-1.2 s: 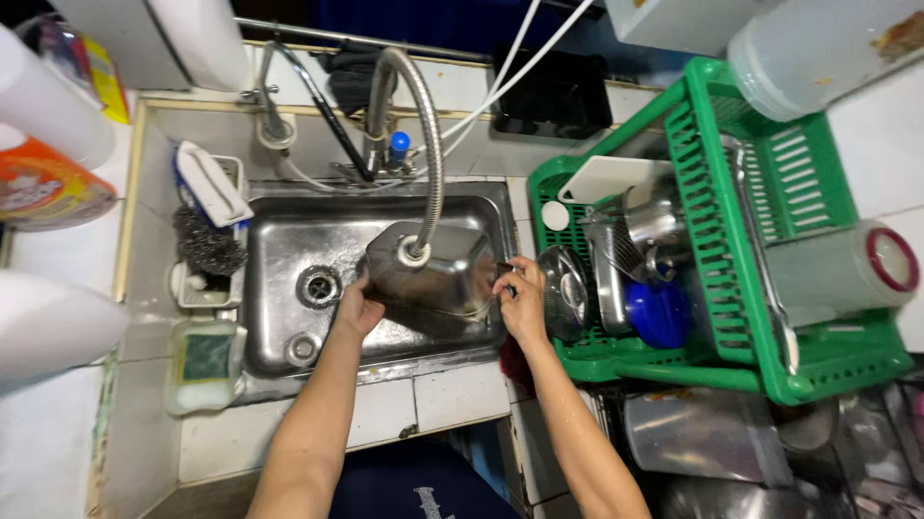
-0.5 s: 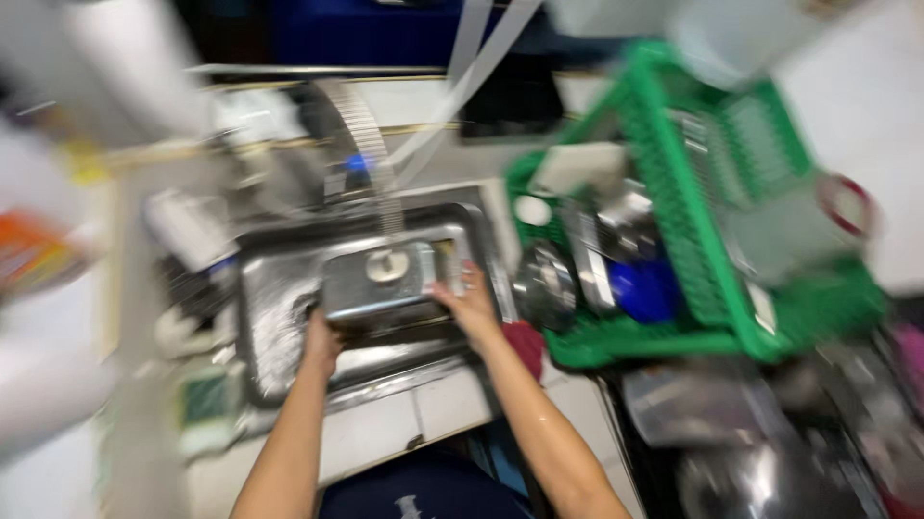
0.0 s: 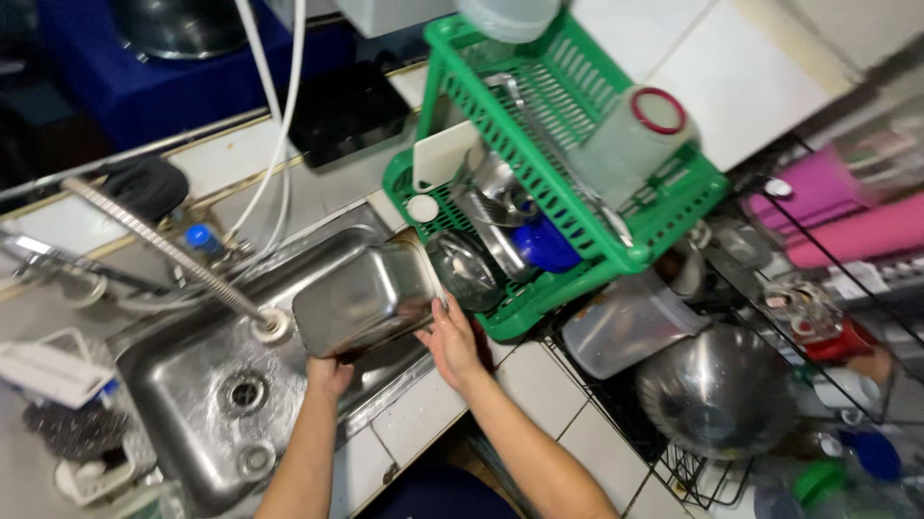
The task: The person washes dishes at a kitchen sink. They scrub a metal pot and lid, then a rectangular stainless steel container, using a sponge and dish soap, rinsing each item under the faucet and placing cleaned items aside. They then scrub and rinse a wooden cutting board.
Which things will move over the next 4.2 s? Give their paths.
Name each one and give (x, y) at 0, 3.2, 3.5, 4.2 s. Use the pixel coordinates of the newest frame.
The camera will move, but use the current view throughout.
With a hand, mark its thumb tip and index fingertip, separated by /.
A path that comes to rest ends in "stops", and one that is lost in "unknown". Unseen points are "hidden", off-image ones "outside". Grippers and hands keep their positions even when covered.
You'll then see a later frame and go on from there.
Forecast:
right hand: (439, 303)/(437, 284) outside outside outside

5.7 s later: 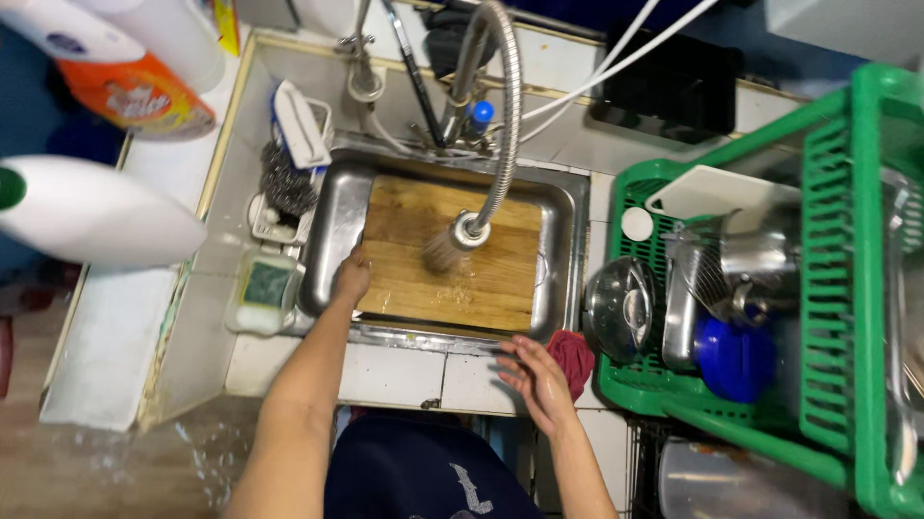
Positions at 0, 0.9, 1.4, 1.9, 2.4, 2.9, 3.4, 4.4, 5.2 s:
wooden cutting board: (450, 254) (440, 249) (419, 256) (441, 253) (449, 266) (455, 266) (458, 266) (450, 273) (451, 270)
white and blue scrub brush: (300, 125) (300, 125) (312, 110) (461, 272) (498, 302) (374, 269) (384, 221) (467, 225) (446, 224)
left hand: (366, 257)/(366, 239) (338, 274)/(336, 264) (350, 332)/(350, 313) (348, 303)/(352, 304) (358, 313)/(357, 314) (371, 320)/(361, 319) stops
right hand: (524, 350)/(515, 340) (386, 265)/(386, 255) (329, 116)/(332, 91) (446, 274)/(459, 256) (495, 311)/(506, 292) (384, 279)/(394, 260) (382, 230)/(397, 215) (483, 214)/(492, 202) (435, 227)/(450, 205)

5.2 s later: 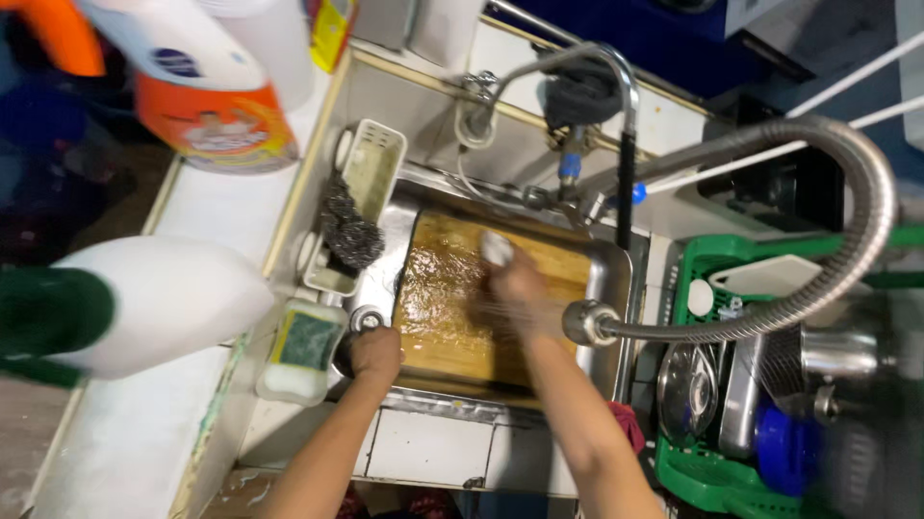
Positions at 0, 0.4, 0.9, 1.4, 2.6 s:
white and blue scrub brush: (498, 257) (437, 227) (436, 224) (435, 223) (439, 271)
right hand: (485, 258)/(501, 236) (447, 240)/(446, 215) (456, 239)/(455, 215) (451, 231)/(449, 211) (458, 284)/(455, 257)

